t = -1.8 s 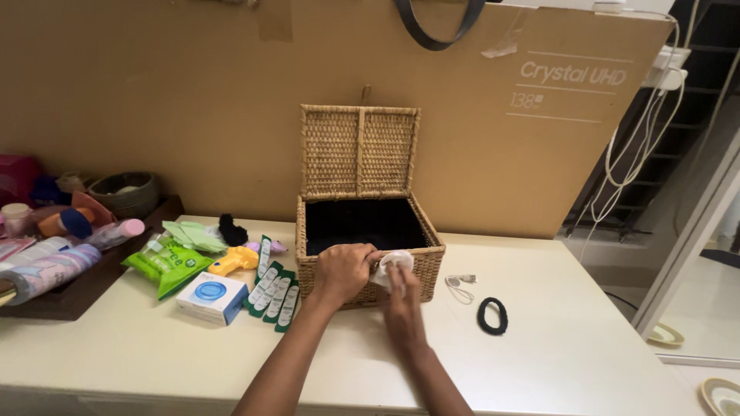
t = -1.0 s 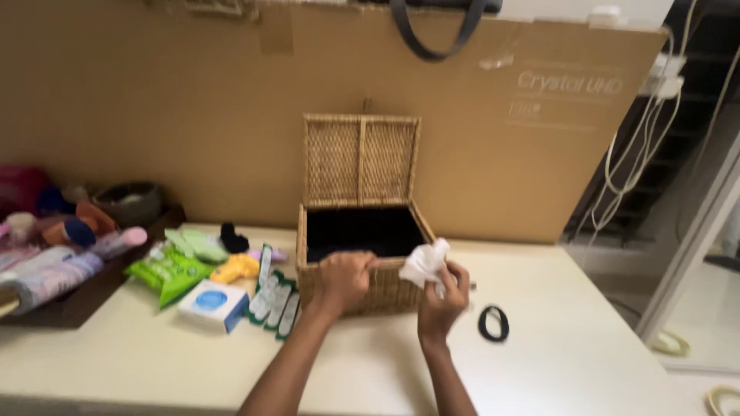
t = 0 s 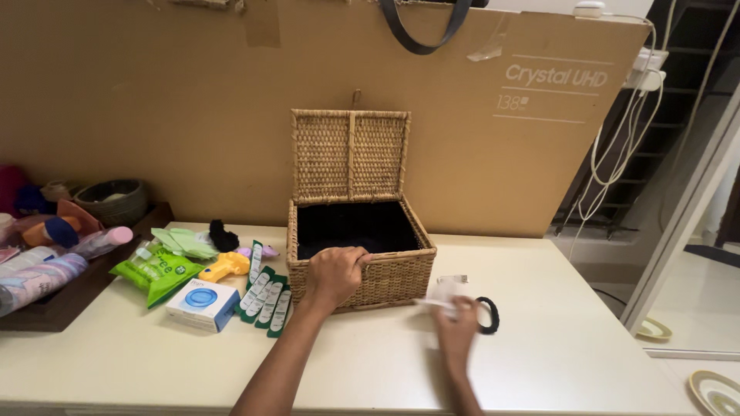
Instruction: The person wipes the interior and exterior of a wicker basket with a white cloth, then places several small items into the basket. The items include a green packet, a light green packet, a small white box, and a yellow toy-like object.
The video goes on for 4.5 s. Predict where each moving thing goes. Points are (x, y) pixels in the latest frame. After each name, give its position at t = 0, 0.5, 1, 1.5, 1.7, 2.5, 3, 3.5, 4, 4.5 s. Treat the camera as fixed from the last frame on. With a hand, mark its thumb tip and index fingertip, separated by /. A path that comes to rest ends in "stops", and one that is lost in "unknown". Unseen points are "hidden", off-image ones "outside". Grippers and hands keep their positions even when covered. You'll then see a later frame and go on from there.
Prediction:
white cloth: (441, 298) (409, 293) (393, 299) (394, 294) (393, 294) (412, 273) (411, 273) (415, 255) (418, 251) (409, 263)
left hand: (365, 255)/(361, 262) (364, 253)/(358, 259) (366, 254)/(361, 261) (365, 256)/(359, 260) (365, 257)/(359, 261) (324, 252)/(315, 257) (318, 253)/(305, 260) stops
right hand: (434, 305)/(444, 301) (405, 296)/(416, 293) (404, 296)/(407, 292) (397, 294)/(396, 288) (414, 292)/(412, 285) (418, 275)/(418, 273) (417, 275)/(418, 278) (420, 250)/(422, 254) (420, 251)/(422, 255) (412, 260)/(413, 265)

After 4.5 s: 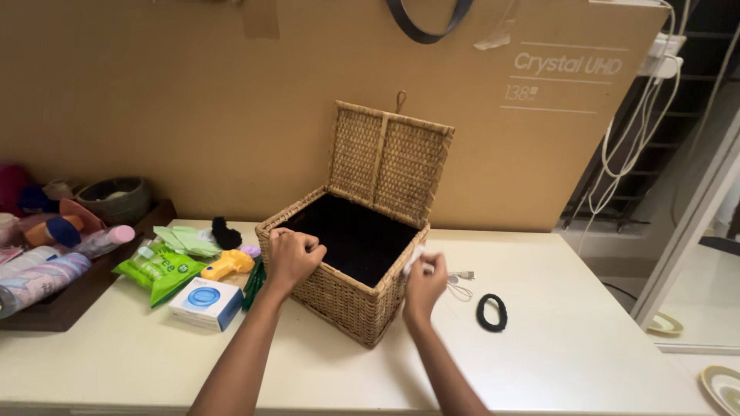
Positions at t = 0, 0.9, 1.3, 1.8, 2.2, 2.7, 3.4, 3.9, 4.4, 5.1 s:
white cloth: (414, 260) (387, 301) (418, 256) (416, 266) (391, 305) (396, 314) (399, 313) (414, 282) (414, 288) (416, 280)
left hand: (321, 246)/(308, 260) (324, 247)/(312, 257) (321, 246)/(310, 258) (321, 249)/(310, 261) (324, 243)/(314, 253) (387, 300)/(357, 282) (382, 291)/(357, 282) stops
right hand: (418, 257)/(419, 262) (393, 298)/(392, 306) (424, 257)/(425, 257) (422, 264)/(428, 263) (393, 308)/(402, 299) (393, 325)/(394, 314) (396, 320)/(395, 323) (414, 291)/(413, 291) (411, 290)/(410, 296) (411, 281)/(415, 288)

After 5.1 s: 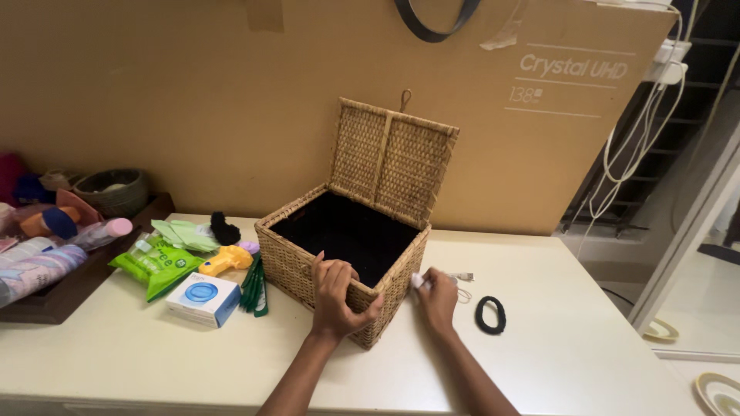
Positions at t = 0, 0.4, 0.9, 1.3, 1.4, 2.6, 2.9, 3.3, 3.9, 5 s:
white cloth: (417, 281) (390, 325) (412, 294) (423, 277) (424, 272) (381, 335) (385, 282) (366, 344) (411, 282) (394, 252)
left hand: (381, 294)/(357, 285) (380, 293)/(356, 283) (383, 294)/(359, 284) (384, 295)/(360, 285) (384, 296)/(360, 286) (361, 284)/(358, 282) (363, 285)/(358, 282) (363, 287)/(358, 281) (368, 284)/(358, 282) (372, 285)/(356, 281)
right hand: (413, 282)/(416, 289) (387, 336)/(388, 342) (415, 292)/(416, 303) (419, 281)/(421, 281) (424, 277)/(426, 274) (382, 340)/(383, 340) (386, 295)/(393, 292) (375, 343)/(375, 342) (410, 294)/(412, 286) (413, 255)/(393, 257)

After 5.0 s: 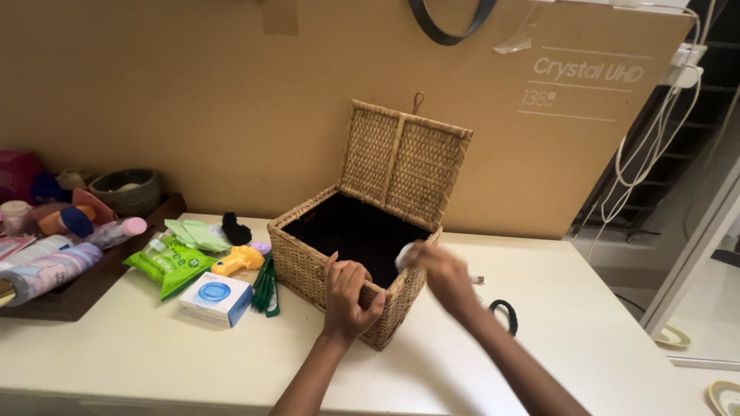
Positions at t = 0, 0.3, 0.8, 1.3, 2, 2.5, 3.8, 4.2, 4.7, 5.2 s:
white cloth: (406, 257) (417, 244) (412, 251) (423, 244) (391, 269) (392, 268) (426, 244) (382, 263) (384, 246) (372, 264)
left hand: (384, 289)/(367, 285) (387, 293)/(367, 287) (388, 296)/(366, 289) (386, 292)/(368, 289) (373, 280)/(368, 286) (372, 279)/(367, 285) (320, 261)/(316, 250) (317, 259)/(314, 250) stops
right hand: (425, 259)/(405, 262) (430, 251)/(412, 246) (424, 259)/(410, 256) (438, 254)/(429, 246) (409, 281)/(399, 274) (408, 272)/(411, 262) (421, 246)/(425, 240) (396, 270)/(382, 256) (382, 251)/(381, 240) (377, 270)/(381, 266)

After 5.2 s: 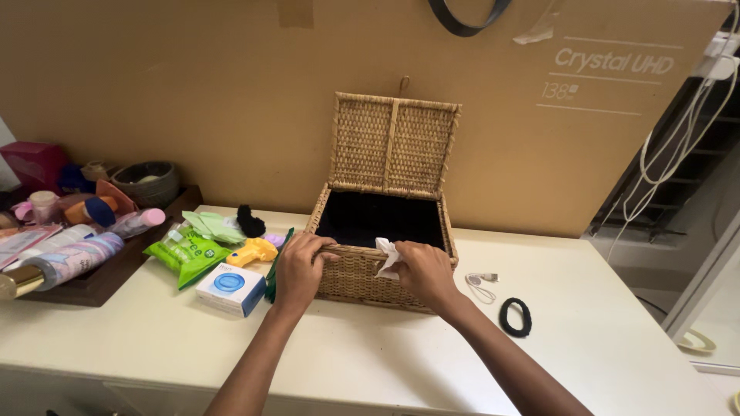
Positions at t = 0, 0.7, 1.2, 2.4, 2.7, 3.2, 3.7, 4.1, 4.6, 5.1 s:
white cloth: (387, 258) (382, 255) (394, 237) (391, 251) (398, 238) (386, 256) (380, 260) (385, 262) (368, 272) (362, 269)
right hand: (392, 264)/(396, 259) (402, 262)/(382, 242) (405, 248)/(391, 235) (391, 261)/(384, 246) (399, 237)/(395, 232) (391, 257)/(387, 254) (383, 248)/(382, 232) (375, 234)/(373, 233) (347, 247)/(343, 240) (348, 256)/(349, 246)

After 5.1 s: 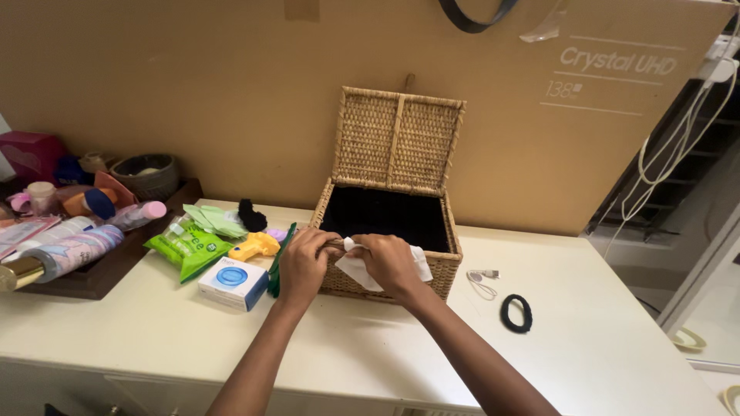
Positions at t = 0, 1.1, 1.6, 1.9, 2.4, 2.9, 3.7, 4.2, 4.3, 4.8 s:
white cloth: (368, 266) (365, 259) (380, 255) (386, 249) (377, 258) (383, 262) (407, 252) (438, 237) (415, 261) (451, 267)
right hand: (354, 253)/(355, 243) (366, 244)/(363, 240) (392, 246)/(381, 236) (397, 245)/(390, 237) (390, 250)/(391, 244) (396, 269)/(392, 243) (411, 270)/(399, 255) (451, 249)/(438, 229) (426, 270)/(421, 242) (467, 261)/(461, 254)

